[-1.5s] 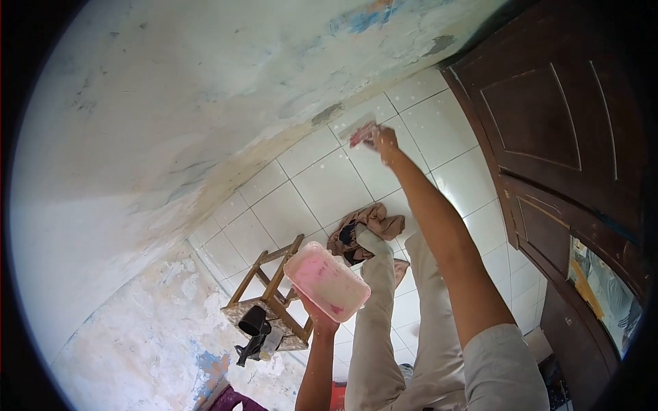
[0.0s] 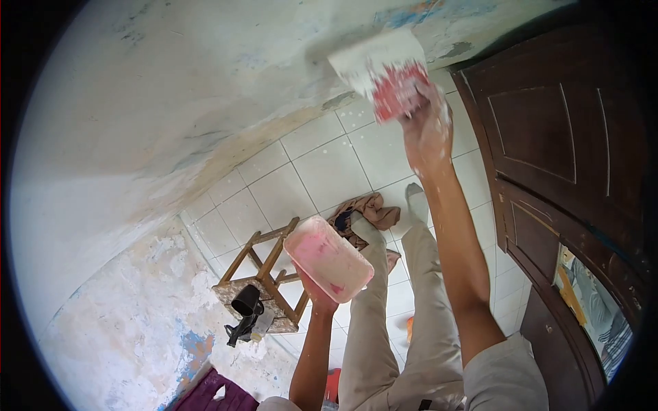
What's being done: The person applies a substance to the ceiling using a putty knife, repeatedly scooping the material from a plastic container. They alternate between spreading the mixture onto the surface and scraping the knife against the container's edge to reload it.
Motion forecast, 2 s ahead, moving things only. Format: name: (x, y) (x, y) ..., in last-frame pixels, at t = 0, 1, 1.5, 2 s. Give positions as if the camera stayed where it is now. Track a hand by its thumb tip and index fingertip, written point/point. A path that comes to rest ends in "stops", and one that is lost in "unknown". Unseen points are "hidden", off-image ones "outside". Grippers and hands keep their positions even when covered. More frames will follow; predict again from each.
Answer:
pink plastic container: (328, 258) (360, 221) (361, 203) (321, 234)
putty knife with red handle: (387, 74) (376, 222) (412, 171) (370, 96)
left hand: (294, 262)/(313, 242) (317, 225)/(345, 202) (320, 212)/(343, 185) (295, 247)/(305, 225)
right hand: (426, 89)/(413, 90) (389, 236)/(390, 218) (423, 176)/(419, 166) (373, 96)/(369, 92)

